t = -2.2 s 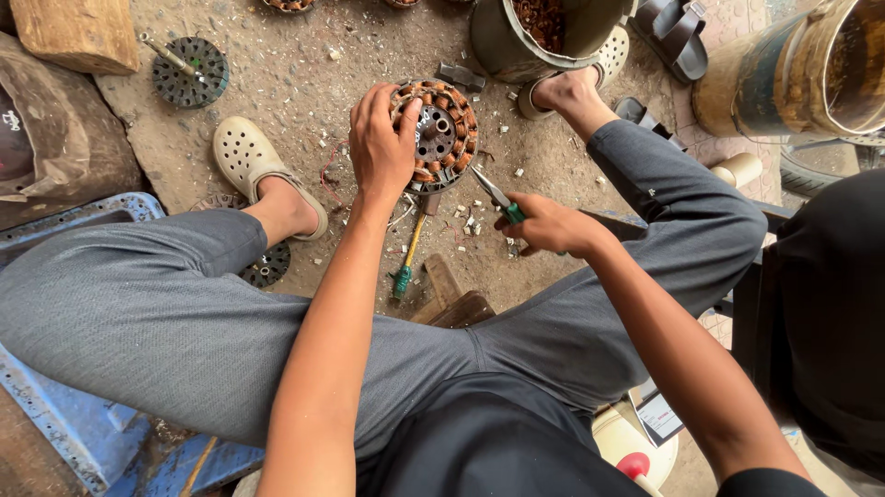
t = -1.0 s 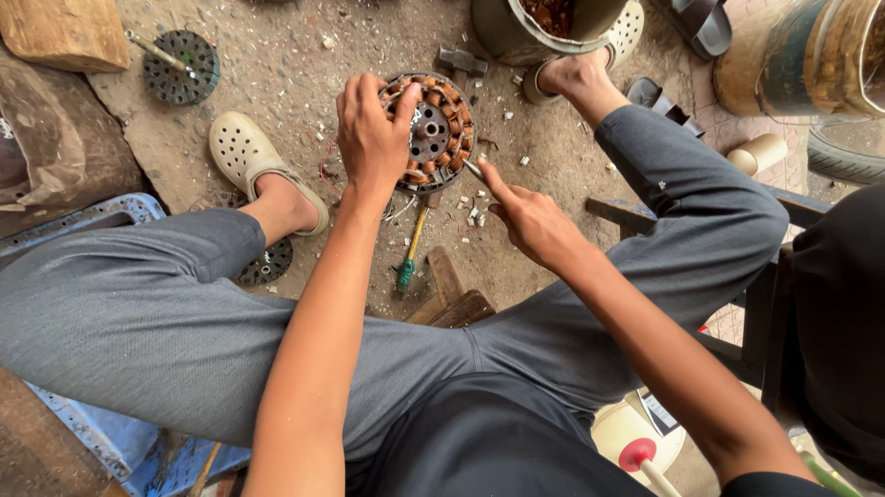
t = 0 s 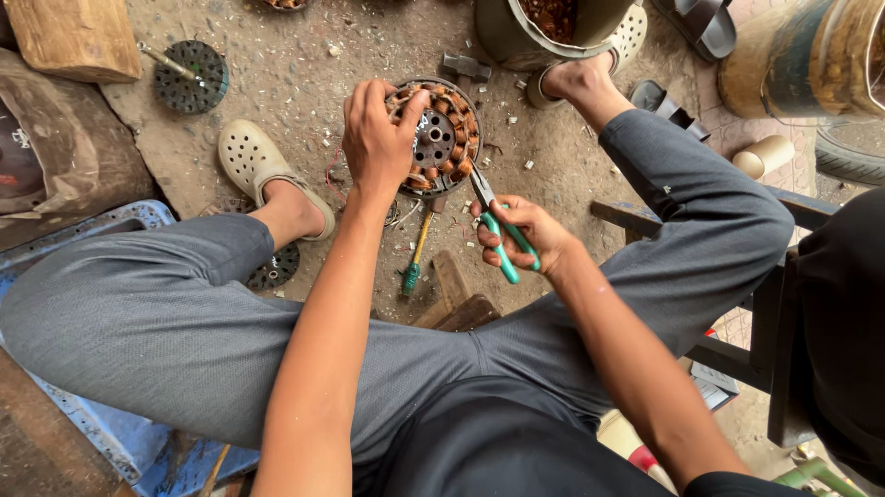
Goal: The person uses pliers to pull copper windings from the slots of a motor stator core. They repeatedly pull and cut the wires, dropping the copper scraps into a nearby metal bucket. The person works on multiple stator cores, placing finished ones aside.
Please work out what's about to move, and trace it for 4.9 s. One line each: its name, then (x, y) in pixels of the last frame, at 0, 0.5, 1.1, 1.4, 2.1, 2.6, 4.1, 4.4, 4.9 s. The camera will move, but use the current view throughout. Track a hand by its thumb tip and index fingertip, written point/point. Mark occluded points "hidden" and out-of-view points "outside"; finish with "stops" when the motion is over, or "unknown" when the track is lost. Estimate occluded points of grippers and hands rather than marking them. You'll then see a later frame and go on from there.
green-handled long-nose pliers: (492, 214) (486, 203) (544, 258) (568, 254) (543, 265) (537, 225) (474, 249) (459, 246) (450, 234)
small copper wire clump: hidden (462, 163) (511, 212) (535, 202) hidden hidden hidden hidden hidden
left hand: (426, 90)/(393, 96) (427, 92)/(395, 99) (397, 92)/(368, 86) (530, 215)/(517, 173) unknown
right hand: (492, 198)/(473, 206) (476, 208)/(478, 220) (564, 261)/(529, 257) (597, 263)/(561, 258) (532, 279)/(528, 244) (552, 290)/(509, 226) (487, 276)/(465, 245) (481, 267)/(455, 250) (468, 245)/(443, 243)

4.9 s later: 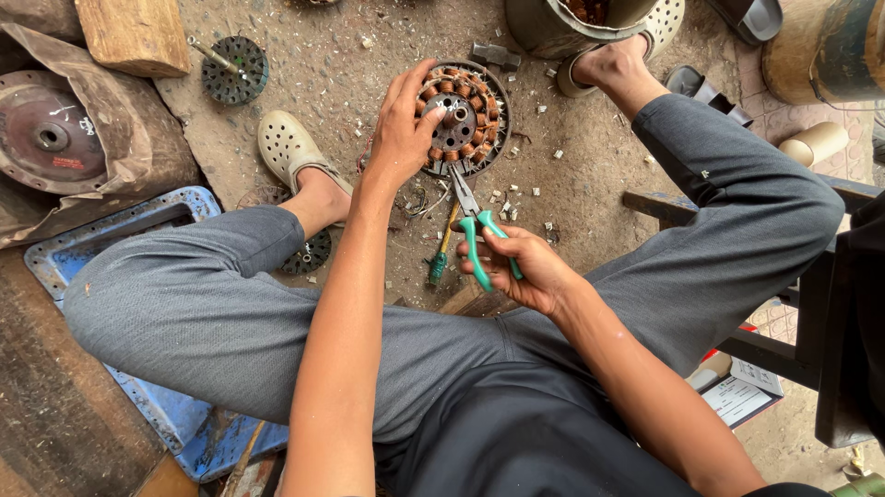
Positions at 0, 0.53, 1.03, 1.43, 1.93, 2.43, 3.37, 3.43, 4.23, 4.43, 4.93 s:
green-handled long-nose pliers: (473, 218) (467, 205) (491, 204) (594, 173) (464, 261) (526, 207) (508, 202) (514, 191) (497, 215) (498, 214) (514, 184)
motor stator with copper windings: (452, 117) (453, 115) (473, 119) (457, 121) (454, 126) (450, 128) stops
left hand: (438, 112)/(431, 59) (436, 110)/(430, 58) (453, 119)/(451, 69) (437, 120)/(430, 70) (433, 100)/(432, 70) (436, 95)/(431, 71) stops
right hand: (490, 228)/(466, 227) (479, 197)/(462, 201) (506, 216)/(470, 192) (572, 211)/(595, 159) (474, 278)/(470, 269) (535, 232)/(524, 193) (502, 229)/(513, 207) (515, 219)/(530, 190) (517, 209)/(488, 230) (500, 235)/(481, 232) (533, 215)/(535, 161)

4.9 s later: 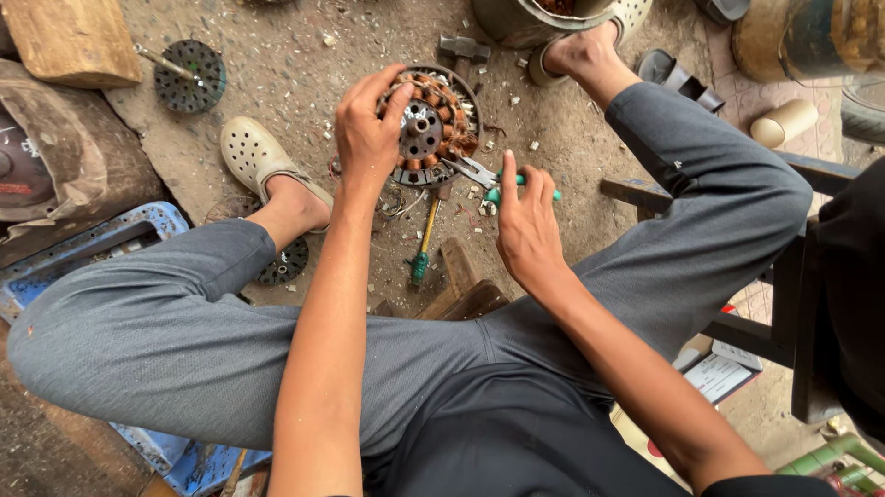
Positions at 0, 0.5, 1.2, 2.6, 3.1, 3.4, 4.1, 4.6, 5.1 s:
green-handled long-nose pliers: (494, 182) (480, 202) (429, 237) (495, 202) (499, 193) (516, 237) (502, 248) (472, 216) (450, 204)
motor stator with copper windings: (419, 127) (418, 127) (387, 128) (377, 129) (377, 129) (377, 129) (377, 129) (377, 129) (367, 123)
frayed copper wire bundle: hidden (456, 149) (397, 170) (425, 146) (397, 134) (396, 137) hidden hidden hidden
left hand: (407, 87)/(399, 68) (408, 88)/(399, 69) (395, 74)/(376, 67) (414, 164)/(404, 147) (392, 154)/(383, 139) (378, 150)/(364, 132) outside (322, 60)/(307, 48) (348, 72)/(346, 69)
right hand: (516, 213)/(513, 157) (479, 207)/(461, 225) (455, 245)/(435, 271) (488, 221)/(494, 161) (491, 203)/(482, 155) (535, 261)/(509, 211) (522, 268)/(503, 224) (474, 238)/(462, 196) (454, 223)/(456, 190)

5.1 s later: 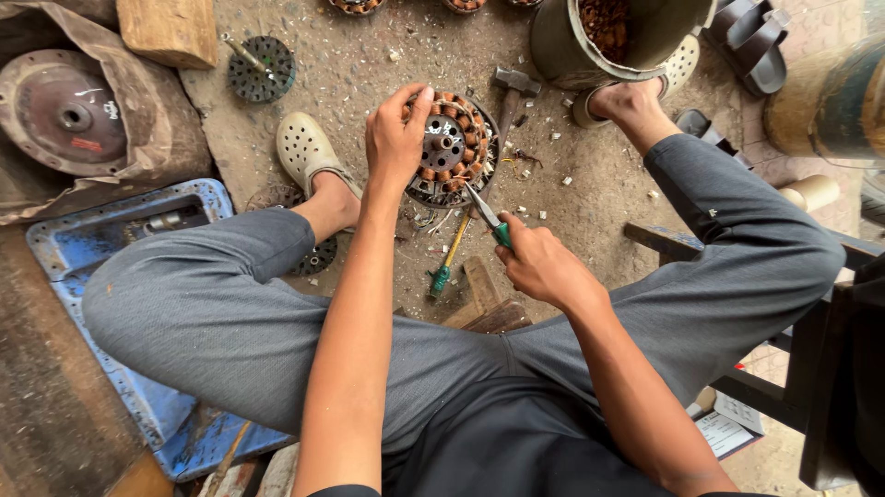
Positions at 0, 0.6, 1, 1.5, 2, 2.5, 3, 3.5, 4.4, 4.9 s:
green-handled long-nose pliers: (498, 228) (499, 210) (497, 211) (520, 188) (492, 185) (532, 208) (501, 184) (553, 202) (553, 213) (522, 235)
left hand: (427, 91)/(421, 86) (426, 94)/(421, 92) (428, 94)/(422, 94) (429, 93)/(421, 93) (425, 93)/(420, 95) (425, 91)/(420, 89) (423, 93)/(416, 92) (394, 101)/(390, 100) (458, 177)/(444, 176) (451, 227)/(458, 221)
right hand: (500, 246)/(504, 215) (508, 230)/(492, 182) (494, 223)/(487, 198) (531, 223)/(517, 171) (516, 202)/(478, 168) (551, 229)/(525, 178) (527, 195)/(482, 161) (547, 219)/(549, 181) (540, 227)/(545, 198) (514, 256)/(512, 222)

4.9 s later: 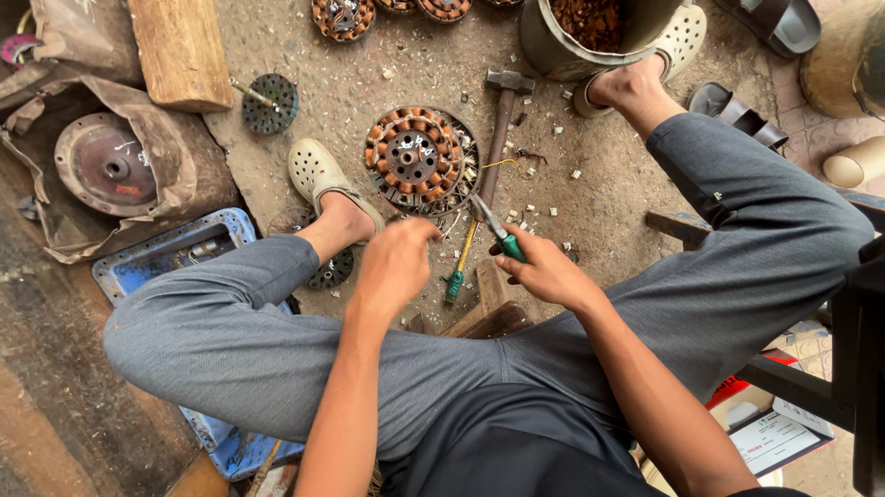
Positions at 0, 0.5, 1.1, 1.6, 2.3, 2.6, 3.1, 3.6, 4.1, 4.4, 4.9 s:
green-handled long-nose pliers: (503, 239) (478, 238) (470, 228) (465, 226) (460, 236) (467, 227) (465, 237) (487, 213) (484, 221) (470, 230) (552, 244)
small copper wire clump: hidden hidden hidden hidden hidden hidden hidden hidden hidden (449, 179) (530, 181)
left hand: (425, 239)/(434, 232) (406, 193)/(401, 105) (410, 211)/(403, 105) (422, 218)/(398, 109) (419, 219)/(402, 105) (429, 218)/(399, 108) (438, 222)/(392, 113) (449, 218)/(383, 115) (442, 162)/(385, 123) (433, 154)/(383, 124) (434, 161)/(378, 121)
right hand: (496, 260)/(495, 227) (473, 257)/(474, 225) (488, 251)/(479, 221) (478, 239)/(474, 219) (455, 239)/(445, 256) (474, 237)/(481, 232) (462, 235)/(462, 257) (487, 228)/(498, 190) (499, 240)/(505, 226) (482, 282)/(468, 250) (577, 314)/(540, 286)

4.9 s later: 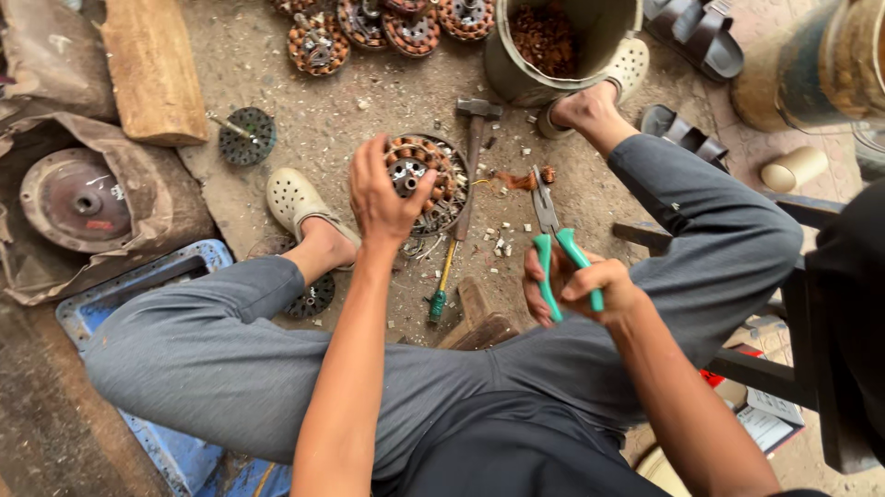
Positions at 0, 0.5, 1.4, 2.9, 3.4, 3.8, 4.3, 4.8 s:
green-handled long-nose pliers: (552, 235) (562, 244) (532, 247) (482, 227) (480, 236) (488, 269) (459, 258) (465, 250)
motor stator with copper windings: (408, 175) (428, 188) (428, 188) (412, 183) stops
small copper wire clump: (527, 178) (552, 188) hidden hidden hidden hidden hidden hidden
left hand: (431, 168)/(374, 133) (541, 199)/(540, 184) (414, 112)/(412, 93) (403, 164)/(383, 152) stops
right hand: (583, 298)/(544, 276) (586, 303)/(528, 260) (545, 287)/(532, 229) (512, 245)/(473, 208) (491, 255)/(473, 224) (496, 295)/(481, 261) (472, 267)/(453, 265) (478, 250)/(458, 256)

